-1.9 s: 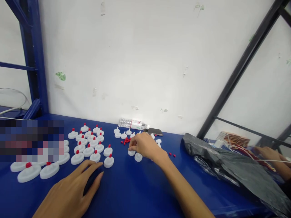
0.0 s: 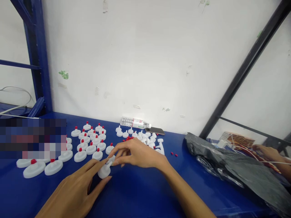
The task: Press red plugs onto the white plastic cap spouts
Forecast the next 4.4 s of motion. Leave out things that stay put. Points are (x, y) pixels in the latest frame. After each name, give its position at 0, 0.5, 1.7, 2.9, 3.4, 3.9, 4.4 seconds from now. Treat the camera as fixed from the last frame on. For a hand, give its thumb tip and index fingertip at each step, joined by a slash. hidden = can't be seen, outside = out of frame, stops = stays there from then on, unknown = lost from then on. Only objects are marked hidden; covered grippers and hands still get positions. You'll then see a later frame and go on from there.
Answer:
white plastic spout cap: (105, 171) (104, 174) (103, 171) (118, 151) stops
white plastic spout cap: hidden hidden hidden hidden (137, 143) (102, 174) (104, 174)
small red plug: hidden hidden (107, 160) (120, 146) stops
left hand: (108, 173)/(111, 163) (105, 174)/(109, 163) (108, 172)/(104, 149) (107, 169)/(110, 152) (107, 168)/(110, 151) (107, 175)/(106, 163) (111, 175)/(109, 165)
right hand: (111, 167)/(106, 163) (108, 171)/(106, 163) (94, 175)/(102, 165) (126, 132)/(125, 136) (138, 138)/(137, 140) (103, 174)/(107, 168) (129, 141)/(127, 142)

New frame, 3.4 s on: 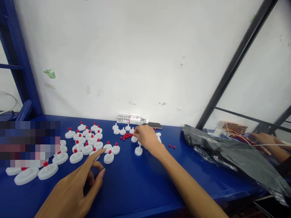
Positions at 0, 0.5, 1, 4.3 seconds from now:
white plastic spout cap: (135, 139) (97, 173) (101, 173) (103, 177)
left hand: (103, 167)/(106, 150) (104, 173)/(103, 162) (108, 173)/(106, 164) unknown
right hand: (135, 134)/(134, 136) (97, 174)/(103, 167) (126, 138)/(124, 139) (100, 174)/(106, 167)

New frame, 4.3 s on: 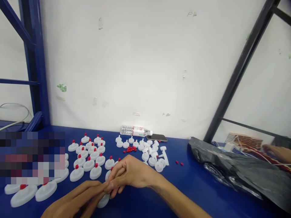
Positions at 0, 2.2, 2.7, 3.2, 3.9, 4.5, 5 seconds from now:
white plastic spout cap: (103, 200) (91, 184) stops
white plastic spout cap: hidden hidden hidden hidden (107, 202) (102, 195) (102, 195)
small red plug: hidden hidden hidden hidden hidden (112, 161) (109, 179)
right hand: (102, 199)/(108, 188) (126, 150)/(122, 145) (125, 152)/(123, 148) (131, 152)/(126, 154) (133, 152)/(127, 154) (112, 168)/(110, 165) (108, 191)/(105, 187)

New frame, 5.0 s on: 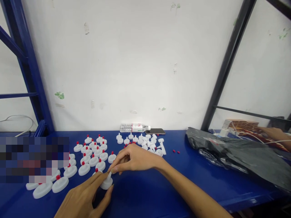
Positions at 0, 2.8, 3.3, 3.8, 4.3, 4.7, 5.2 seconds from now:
white plastic spout cap: (106, 182) (112, 172) stops
right hand: (111, 178)/(108, 176) (143, 145)/(145, 141) (149, 135)/(142, 133) (106, 181)/(107, 173) (130, 142)/(128, 140) (130, 145)/(129, 144) (131, 147)/(132, 146)

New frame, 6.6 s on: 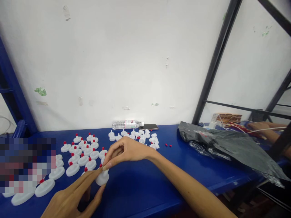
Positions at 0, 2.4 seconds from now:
white plastic spout cap: (102, 177) (116, 172)
right hand: (107, 176)/(104, 166) (112, 179)/(116, 168)

